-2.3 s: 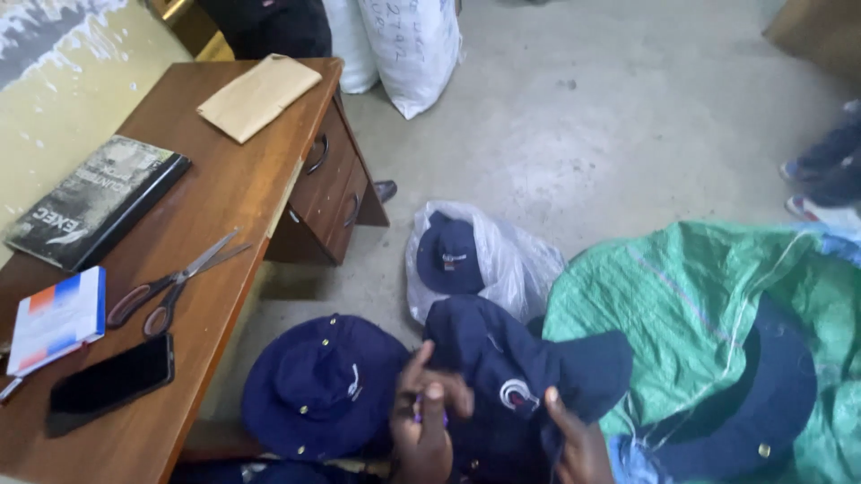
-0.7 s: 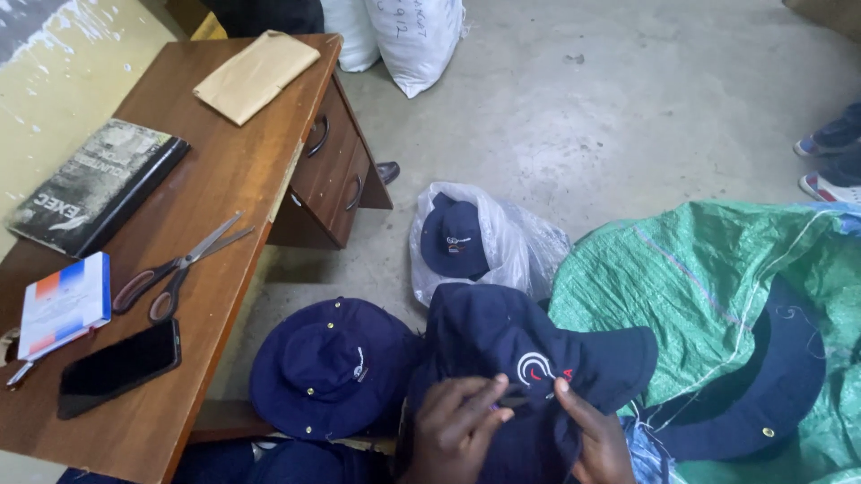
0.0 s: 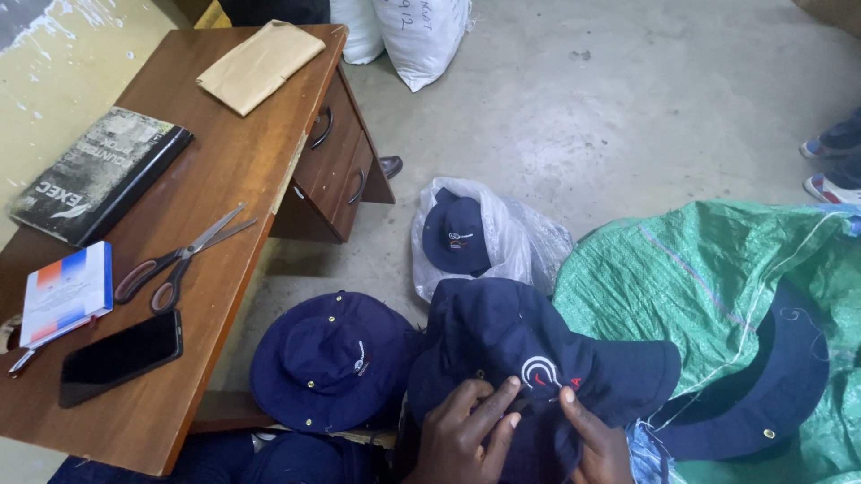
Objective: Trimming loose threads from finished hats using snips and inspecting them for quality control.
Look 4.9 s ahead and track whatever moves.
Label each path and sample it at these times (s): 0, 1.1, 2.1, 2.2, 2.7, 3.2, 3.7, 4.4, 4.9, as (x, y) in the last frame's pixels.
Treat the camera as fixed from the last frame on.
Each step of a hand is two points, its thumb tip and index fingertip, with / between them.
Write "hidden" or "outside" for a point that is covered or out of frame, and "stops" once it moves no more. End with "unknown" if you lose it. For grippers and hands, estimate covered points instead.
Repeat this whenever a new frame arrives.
left hand: (513, 412)/(515, 378) (522, 420)/(523, 392) (522, 410)/(526, 385) (520, 408)/(524, 384) (520, 413)/(518, 386) (520, 412)/(523, 388) (520, 414)/(526, 383) (520, 410)/(529, 386) (521, 405)/(532, 390)
right hand: (564, 387)/(544, 366) (559, 422)/(562, 386) (553, 434)/(567, 388) (553, 434)/(566, 388) (554, 435)/(567, 388) (567, 402)/(569, 371) (562, 421)/(569, 387) (564, 426)/(573, 385) (559, 433)/(571, 388)

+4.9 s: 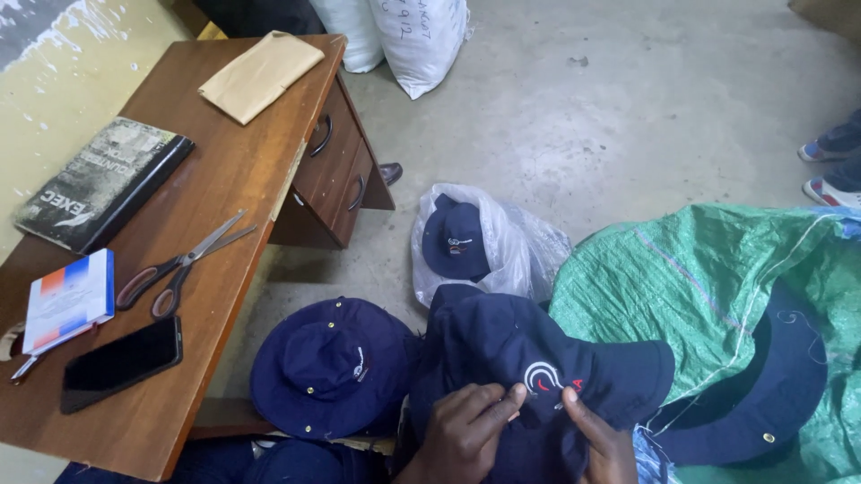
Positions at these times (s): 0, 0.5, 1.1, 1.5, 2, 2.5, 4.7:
small purple thread snips: (506, 402) (506, 398) hidden hidden hidden (509, 446) hidden
left hand: (513, 405)/(525, 390) (508, 403)/(508, 379) (505, 405)/(502, 385) (483, 385)/(477, 356) (456, 341)/(434, 305) (531, 453)/(558, 430) (445, 387)/(461, 344)
right hand: (553, 434)/(564, 390) (560, 414)/(558, 387) (546, 409)/(542, 384) (552, 407)/(558, 375) (575, 385)/(559, 396) (603, 382)/(508, 444) (553, 399)/(549, 365)

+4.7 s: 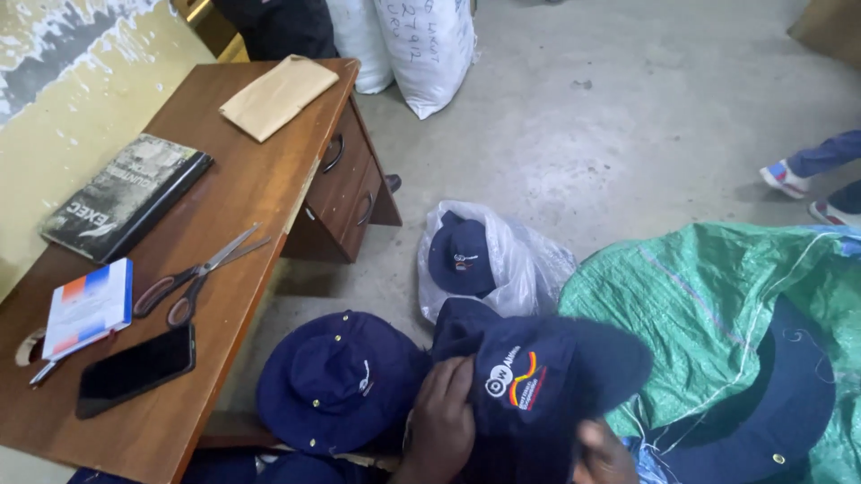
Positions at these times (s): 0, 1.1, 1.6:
navy bucket hat with embroidered logos: (531, 390) (538, 366) (538, 372)
left hand: (454, 402)/(471, 359) (484, 364)/(484, 386) (500, 381)/(488, 336)
right hand: (562, 416)/(558, 383) (524, 452)/(518, 395) (547, 403)/(538, 372)

